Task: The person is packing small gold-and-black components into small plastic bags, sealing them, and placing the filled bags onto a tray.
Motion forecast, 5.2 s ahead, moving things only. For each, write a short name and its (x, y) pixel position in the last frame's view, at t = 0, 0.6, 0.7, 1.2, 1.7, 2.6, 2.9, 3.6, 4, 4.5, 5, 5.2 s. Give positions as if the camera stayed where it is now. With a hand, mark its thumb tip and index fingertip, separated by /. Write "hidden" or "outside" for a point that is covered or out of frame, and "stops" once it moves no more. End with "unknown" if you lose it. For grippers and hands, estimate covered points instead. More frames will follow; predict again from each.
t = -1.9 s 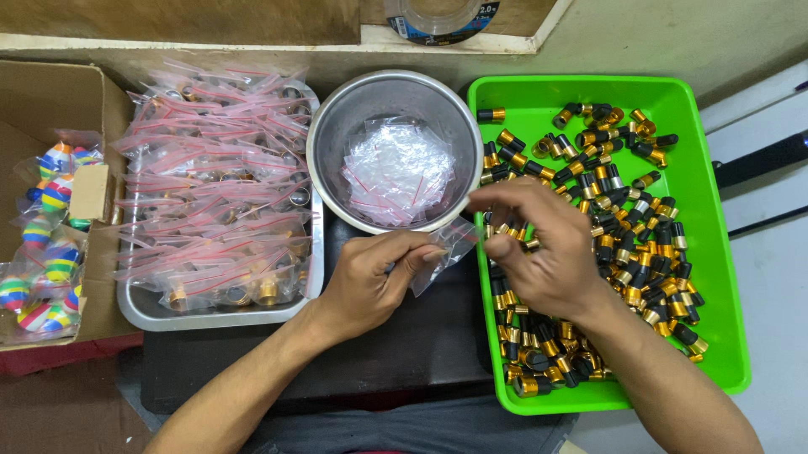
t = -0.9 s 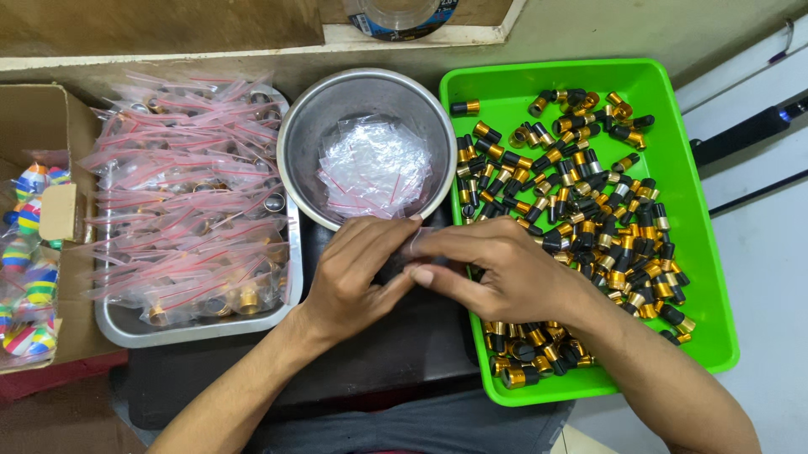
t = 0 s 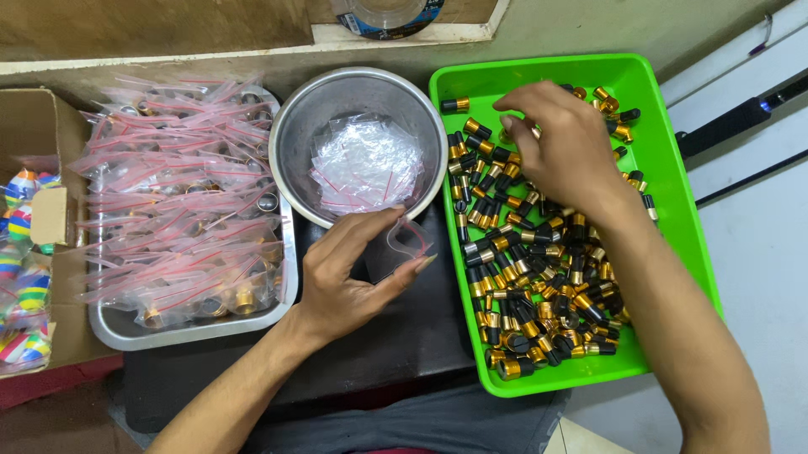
small clear zip bag: (399, 248) (406, 266) (402, 264) (415, 270) (414, 272) (418, 251) (413, 251) (412, 250) (411, 254) (413, 255) stops
gold-and-black cap: (508, 134) (511, 128) (505, 134) (444, 231) (427, 256) (408, 266) (412, 267) (410, 266) (407, 265) (411, 264) (420, 265) (418, 266)
left hand: (425, 259)/(399, 213) (418, 279)/(441, 253) (399, 254)/(436, 243) (414, 258)/(452, 263) (410, 265)/(445, 277) (437, 270)/(449, 263) (446, 269)/(446, 251) (411, 242)/(418, 243) (411, 240)/(416, 236) (410, 245)/(417, 243) stops
right hand: (508, 121)/(498, 106) (515, 132)/(505, 112) (504, 139)/(499, 114) (454, 243)/(441, 215) (441, 269)/(431, 249) (440, 248)/(438, 249) (438, 240)/(435, 243) (434, 243)/(427, 215) (431, 239)/(423, 236) (422, 248)/(416, 245) stops

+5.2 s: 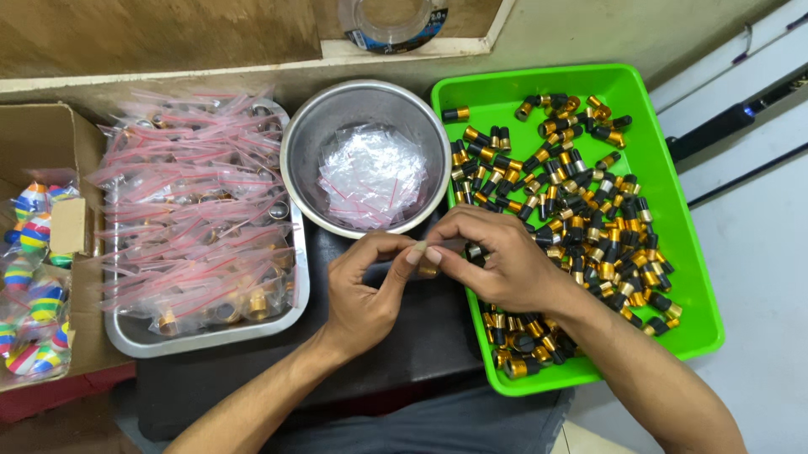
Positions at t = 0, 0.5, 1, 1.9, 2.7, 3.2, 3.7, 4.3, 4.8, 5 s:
small clear zip bag: (425, 260) (416, 260) (425, 259) (139, 332) (154, 326) (150, 310) stops
gold-and-black cap: (427, 269) (415, 269) (427, 270) (152, 336) (158, 331) stops
left hand: (417, 247)/(421, 247) (403, 245)/(405, 247) (420, 260)/(415, 243) (103, 344)/(121, 339) (175, 334)/(158, 315) (245, 348)/(162, 296) (238, 351)/(171, 287) (378, 217)/(379, 191) (405, 195)/(391, 176) (391, 185)/(398, 145)
right hand: (427, 250)/(425, 249) (436, 250)/(429, 252) (456, 251)/(459, 251) (443, 248)/(438, 242) (432, 259)/(429, 253) (432, 258)/(429, 252) (449, 234)/(448, 230) stops

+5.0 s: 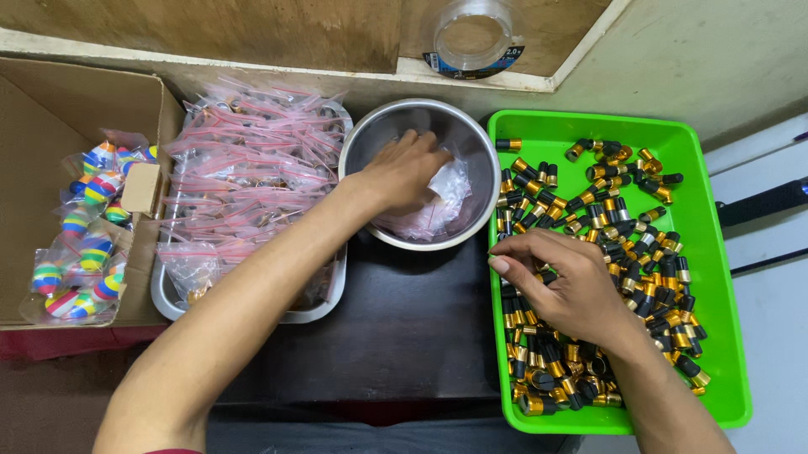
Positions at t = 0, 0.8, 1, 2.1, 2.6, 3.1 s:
small clear zip bag: (442, 179) (472, 139) (497, 175) (487, 243) (487, 242) (476, 263)
left hand: (434, 199)/(447, 163) (441, 134)/(451, 129) (458, 168)/(468, 162) (462, 232)/(465, 251) (464, 237)/(468, 247) (501, 298)/(491, 226)
right hand: (496, 255)/(490, 252) (502, 243)/(494, 232) (522, 231)/(509, 206) (549, 222)/(506, 202) (504, 272)/(504, 234) (498, 298)/(477, 269)

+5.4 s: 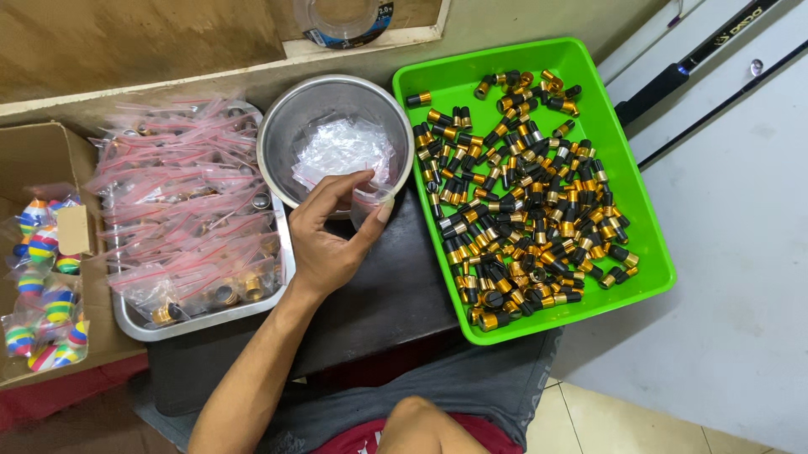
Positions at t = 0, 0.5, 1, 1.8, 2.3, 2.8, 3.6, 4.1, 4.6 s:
small clear zip bag: (369, 206) (365, 200) (389, 206) (393, 237) (389, 231) (385, 220) (401, 211) stops
gold-and-black cap: (524, 81) (524, 81) (543, 74) (483, 86) (403, 195) (384, 231) (397, 226) stops
left hand: (386, 204)/(369, 169) (382, 196)/(366, 164) (404, 210)/(393, 175) (390, 216)/(424, 200) (380, 206)/(425, 204) (376, 200)/(419, 202) (422, 227)/(423, 210) (396, 208)/(398, 199) (387, 206)/(389, 196)

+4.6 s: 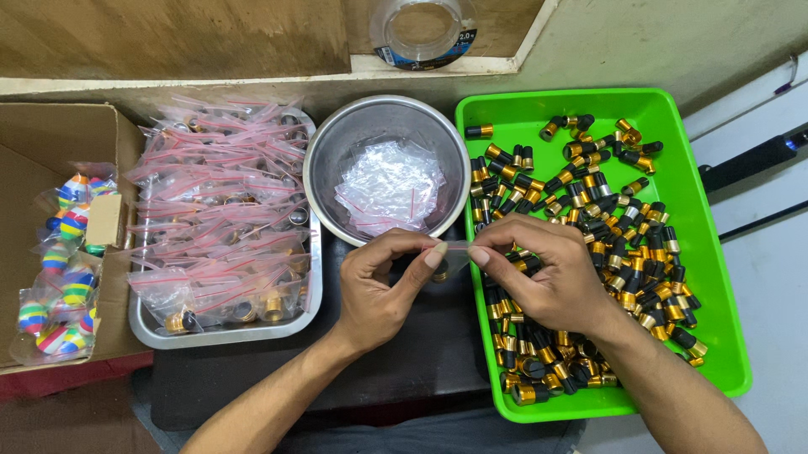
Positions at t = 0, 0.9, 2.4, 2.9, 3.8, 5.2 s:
small clear zip bag: (449, 260) (450, 274) (242, 300) (200, 242) hidden (218, 238)
gold-and-black cap: (439, 272) (444, 284) (219, 320) (198, 260) (224, 254) (224, 254)
left hand: (437, 253)/(441, 241) (446, 262)/(455, 257) (228, 294)/(232, 283) (186, 218)/(174, 199) (256, 245)/(258, 205) (468, 138)/(459, 126)
right hand: (474, 248)/(465, 247) (456, 262)/(453, 264) (470, 256)/(467, 240) (467, 254)/(465, 240) (464, 258)/(462, 245) (538, 193)/(551, 151)

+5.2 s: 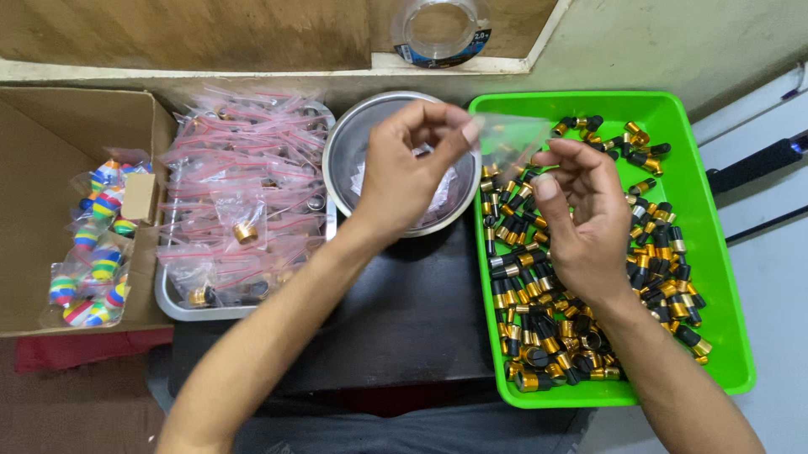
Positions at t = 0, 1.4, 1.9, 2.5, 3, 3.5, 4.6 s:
small clear zip bag: hidden hidden hidden (451, 128) (465, 204) (463, 212) (481, 207)
left hand: (478, 127)/(469, 117) (357, 146)/(350, 116) (438, 163)/(441, 147) (432, 113)/(419, 118) (447, 184)/(442, 177) (438, 197)/(441, 200) (453, 222)/(453, 215)
right hand: (542, 181)/(556, 143) (516, 195)/(515, 169) (516, 200)/(513, 178) (514, 199)/(512, 176) (498, 201)/(494, 191) (497, 199)/(489, 190) (479, 228)/(487, 179)

